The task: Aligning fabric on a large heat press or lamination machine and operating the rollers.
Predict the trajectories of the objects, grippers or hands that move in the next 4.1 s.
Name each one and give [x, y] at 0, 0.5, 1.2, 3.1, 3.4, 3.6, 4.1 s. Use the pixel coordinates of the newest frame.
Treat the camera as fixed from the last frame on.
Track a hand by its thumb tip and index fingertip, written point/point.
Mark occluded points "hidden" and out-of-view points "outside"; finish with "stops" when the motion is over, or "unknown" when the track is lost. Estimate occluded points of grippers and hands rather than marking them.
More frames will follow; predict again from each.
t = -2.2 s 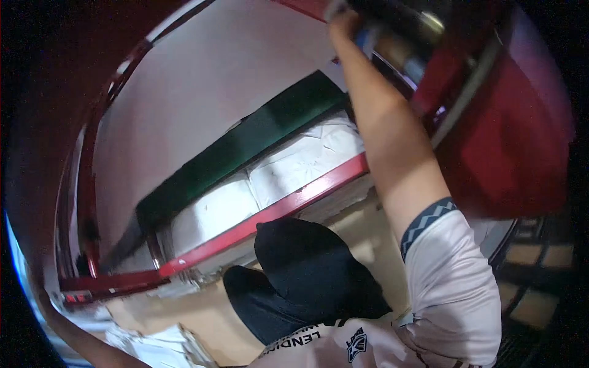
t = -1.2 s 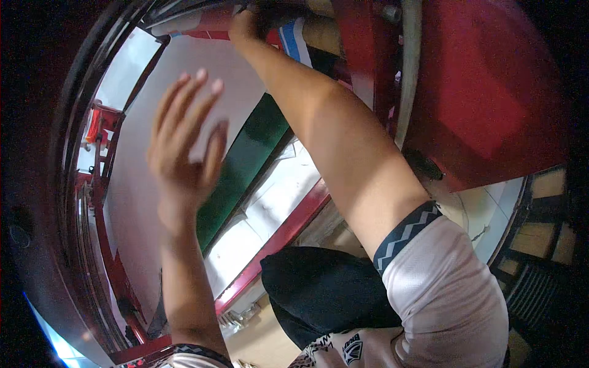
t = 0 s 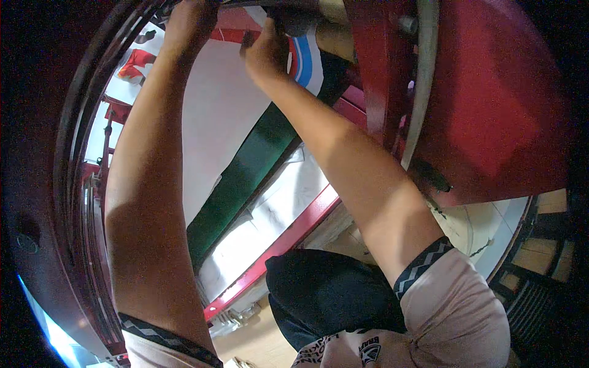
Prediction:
white transfer paper sheet: [221, 110] [219, 123] [206, 182] [108, 212] [108, 212] [108, 212] [208, 35]
left hand: [208, 4]/[208, 1] [201, 46]/[202, 45] [81, 350]/[69, 336] unknown
right hand: [245, 37]/[258, 22] [262, 79]/[284, 52] [285, 69]/[282, 67] [189, 287]/[178, 286] [225, 243]/[219, 239] [238, 208]/[233, 194] [256, 21]/[271, 21]

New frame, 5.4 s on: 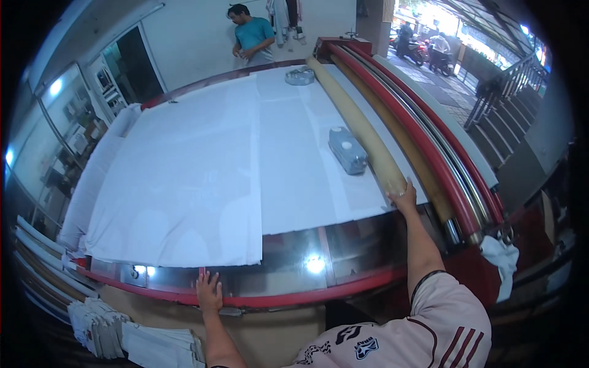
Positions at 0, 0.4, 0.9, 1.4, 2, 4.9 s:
long tan cardboard tube: [359, 124] [358, 118] [359, 107] [372, 103] [409, 99] [408, 91]
left hand: [220, 285]/[216, 275] [252, 287]/[230, 281] unknown
right hand: [386, 196]/[410, 176] [386, 201]/[406, 185] [393, 186]/[413, 172] [401, 171]/[421, 161] [442, 160]/[458, 150] unknown

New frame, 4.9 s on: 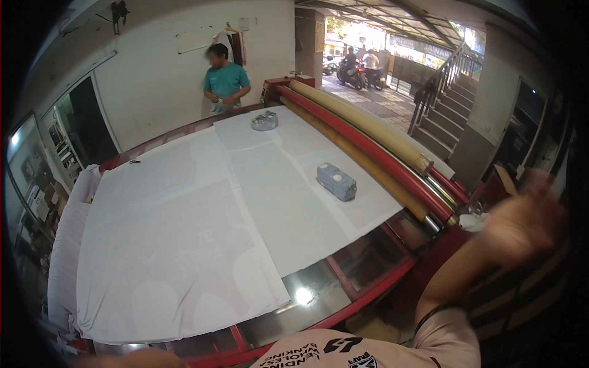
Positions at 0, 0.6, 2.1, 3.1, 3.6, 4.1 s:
grey tape-wrapped weight block: [336, 181] [336, 181] [361, 168] [466, 215] [474, 219] [474, 219]

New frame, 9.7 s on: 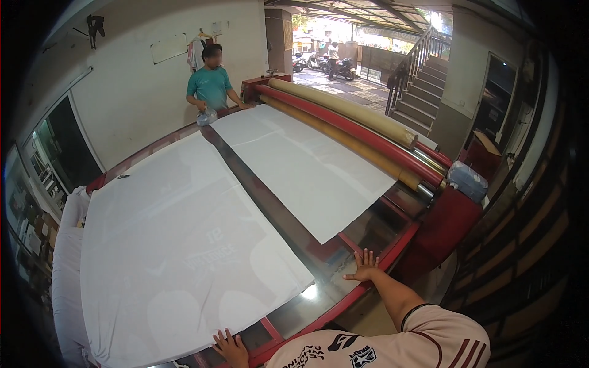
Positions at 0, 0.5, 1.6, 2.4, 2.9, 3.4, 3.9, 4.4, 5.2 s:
large white fabric sheet: [182, 253] [182, 253] [156, 281] [166, 256] [182, 253] stops
left hand: [239, 337]/[227, 331] [229, 339]/[216, 333] [187, 361]/[172, 360] [186, 367]/outside [224, 342]/[211, 338] stops

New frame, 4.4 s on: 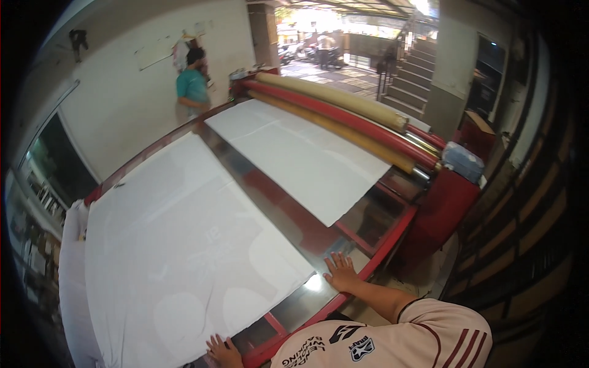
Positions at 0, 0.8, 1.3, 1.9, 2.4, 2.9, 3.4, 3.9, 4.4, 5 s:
large white fabric sheet: [179, 253] [179, 253] [179, 253] [179, 253] [179, 253] [172, 256] [166, 258] [164, 255] [180, 240] [182, 237]

